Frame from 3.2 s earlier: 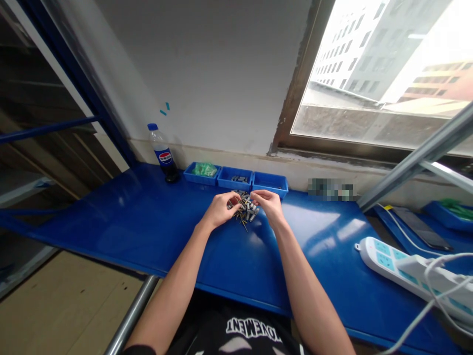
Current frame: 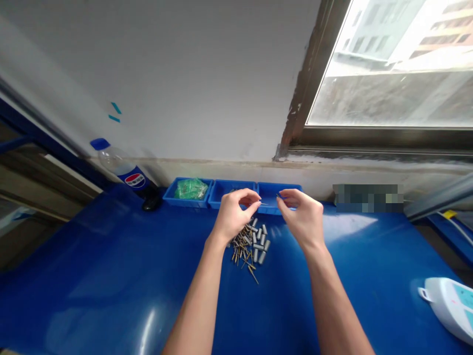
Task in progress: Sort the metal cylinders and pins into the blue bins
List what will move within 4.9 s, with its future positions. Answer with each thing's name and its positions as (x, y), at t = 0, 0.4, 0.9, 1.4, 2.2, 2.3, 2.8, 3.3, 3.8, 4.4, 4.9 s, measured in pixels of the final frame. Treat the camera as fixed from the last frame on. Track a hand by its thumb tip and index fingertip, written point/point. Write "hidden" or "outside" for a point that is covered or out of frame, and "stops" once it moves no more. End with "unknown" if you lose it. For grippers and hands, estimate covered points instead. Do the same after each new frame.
thin metal pin: (262, 202) (259, 195) (270, 191) (274, 194) hidden hidden hidden hidden hidden hidden hidden
thin metal pin: hidden hidden hidden hidden (246, 212) (245, 209) (255, 202) (256, 202) hidden hidden hidden
left hand: (261, 202)/(261, 201) (259, 197)/(255, 195) (249, 193)/(252, 193) (239, 217)/(243, 217) (243, 213)/(248, 213) (245, 210)/(248, 210) (255, 205)/(255, 203) (251, 199)/(244, 193) (240, 212)/(244, 210) (236, 218)/(242, 214) (234, 222)/(240, 220)
right hand: (279, 196)/(278, 195) (260, 192)/(259, 195) (275, 186)/(274, 194) (275, 195)/(274, 200) (272, 206)/(266, 220) (271, 207)/(265, 220) (271, 208)/(265, 222) (264, 204)/(262, 200) (274, 206)/(276, 197) (260, 211)/(256, 208) (262, 201)/(255, 199)

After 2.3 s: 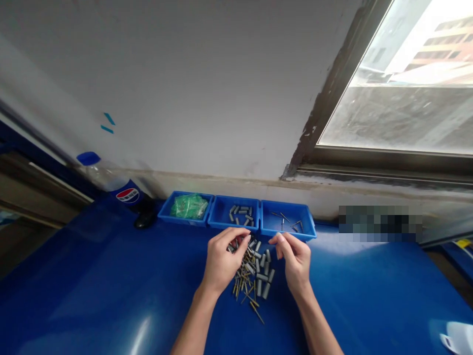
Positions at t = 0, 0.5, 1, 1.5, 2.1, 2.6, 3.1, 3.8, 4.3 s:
thin metal pin: (250, 235) (261, 228) (262, 229) hidden hidden hidden hidden hidden hidden
thin metal pin: hidden hidden hidden hidden hidden hidden (243, 238) (259, 224) (277, 219)
left hand: (249, 237)/(252, 236) (260, 231)/(260, 229) (257, 226)/(248, 217) (243, 236)/(247, 234) (238, 242)/(245, 237) (236, 247)/(242, 245) (240, 243)/(245, 237) (244, 235)/(248, 230) (228, 246)/(236, 243)
right hand: (278, 235)/(271, 248) (278, 236)/(271, 250) (271, 232)/(268, 226) (282, 235)/(284, 222) (266, 239)/(261, 234) (269, 228)/(262, 225) (259, 229)/(250, 226) (264, 222)/(264, 225) (278, 220)/(277, 223)

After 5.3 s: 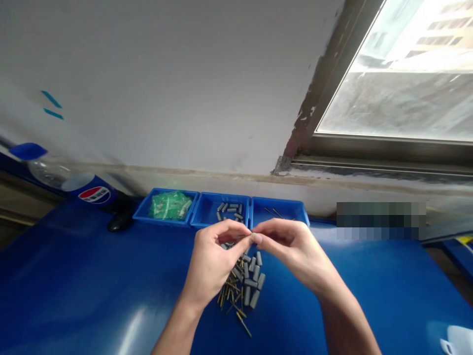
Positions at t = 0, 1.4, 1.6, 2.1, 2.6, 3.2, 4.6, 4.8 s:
gray metal cylinder: hidden hidden hidden (225, 237) (232, 231) (233, 219) hidden hidden
thin metal pin: hidden hidden hidden hidden hidden hidden (223, 246) (239, 232)
left hand: (258, 238)/(251, 237) (211, 253)/(221, 247) (212, 253)/(222, 247) (220, 240)/(224, 237) (229, 237)/(231, 230) (215, 241)/(221, 242) (221, 246)/(225, 247) (226, 242)/(229, 241)
right hand: (250, 237)/(249, 239) (253, 228)/(252, 227) (249, 232)/(247, 231) (236, 236)/(233, 240) (237, 231)/(235, 229) (238, 226)/(232, 218) (223, 255)/(224, 245) (241, 232)/(241, 234)

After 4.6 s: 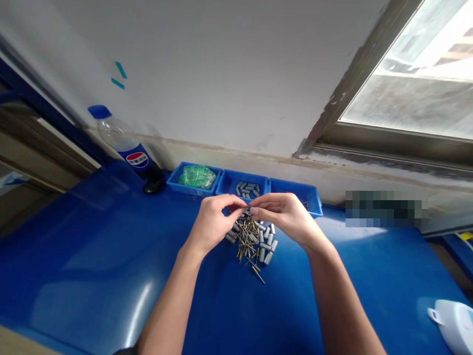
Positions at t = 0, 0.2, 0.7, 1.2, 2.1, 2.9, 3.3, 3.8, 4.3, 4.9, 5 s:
thin metal pin: (248, 207) (263, 197) hidden hidden hidden hidden hidden hidden hidden hidden hidden
thin metal pin: hidden hidden hidden (246, 206) (267, 201) hidden hidden hidden hidden hidden hidden
thin metal pin: hidden hidden hidden hidden hidden (253, 211) (265, 211) (277, 203) hidden hidden hidden
left hand: (245, 208)/(250, 209) (248, 207)/(251, 207) (232, 215)/(240, 212) (244, 207)/(246, 199) (243, 214)/(247, 211) (249, 213)/(251, 215) (255, 216)/(258, 214) (237, 220)/(241, 220) (238, 218)/(239, 221) (242, 220)/(247, 223) (246, 220)/(249, 223)
right hand: (251, 212)/(249, 207) (266, 196)/(264, 200) (281, 190)/(279, 188) (263, 202)/(261, 200) (269, 204)/(267, 204) (266, 209)/(261, 205) (274, 211)/(269, 211) (280, 206)/(277, 201) (276, 218)/(274, 216) (269, 227)/(267, 221) (265, 229)/(264, 221)

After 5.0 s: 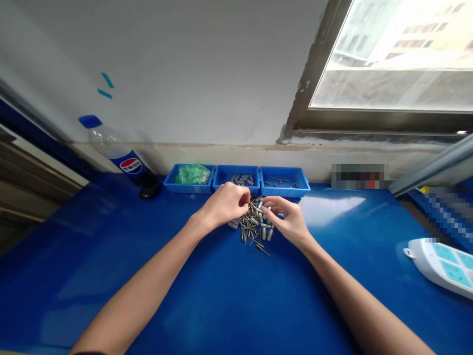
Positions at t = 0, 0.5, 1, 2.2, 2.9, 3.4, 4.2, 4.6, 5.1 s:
thin metal pin: (249, 204) (259, 208) hidden hidden hidden hidden hidden hidden hidden
thin metal pin: hidden hidden hidden hidden hidden (244, 200) (263, 205) hidden hidden
left hand: (244, 204)/(248, 207) (253, 210)/(255, 213) (247, 217)/(252, 218) (257, 202)/(259, 203) (232, 208)/(239, 211) (231, 207)/(238, 211) (254, 206)/(260, 207) (235, 211)/(242, 211) (237, 209)/(242, 209)
right hand: (263, 208)/(261, 203) (262, 213)/(260, 209) (282, 193)/(283, 178) (269, 206)/(268, 203) (279, 198)/(280, 188) (278, 198)/(278, 191) (268, 205)/(267, 203) (284, 194)/(282, 184) (283, 196)/(279, 189)

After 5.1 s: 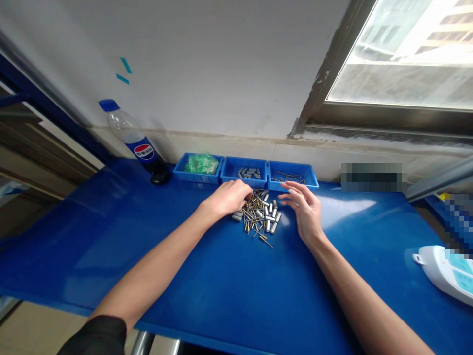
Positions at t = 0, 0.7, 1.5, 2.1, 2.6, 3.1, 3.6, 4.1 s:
thin metal pin: hidden (266, 196) (285, 187) hidden hidden hidden hidden hidden
thin metal pin: hidden hidden hidden hidden hidden hidden (250, 194) (267, 194)
left hand: (243, 200)/(247, 201) (260, 199)/(263, 199) (253, 201)/(253, 202) (246, 198)/(256, 197) (241, 199)/(252, 197) (237, 200)/(246, 197) (247, 195)/(262, 189) (267, 195)/(263, 195)
right hand: (290, 190)/(286, 183) (282, 194)/(279, 188) (287, 191)/(287, 185) (286, 191)/(284, 187) (284, 192)/(281, 189) (287, 191)/(281, 190) (288, 191)/(280, 192) (274, 201)/(273, 195)

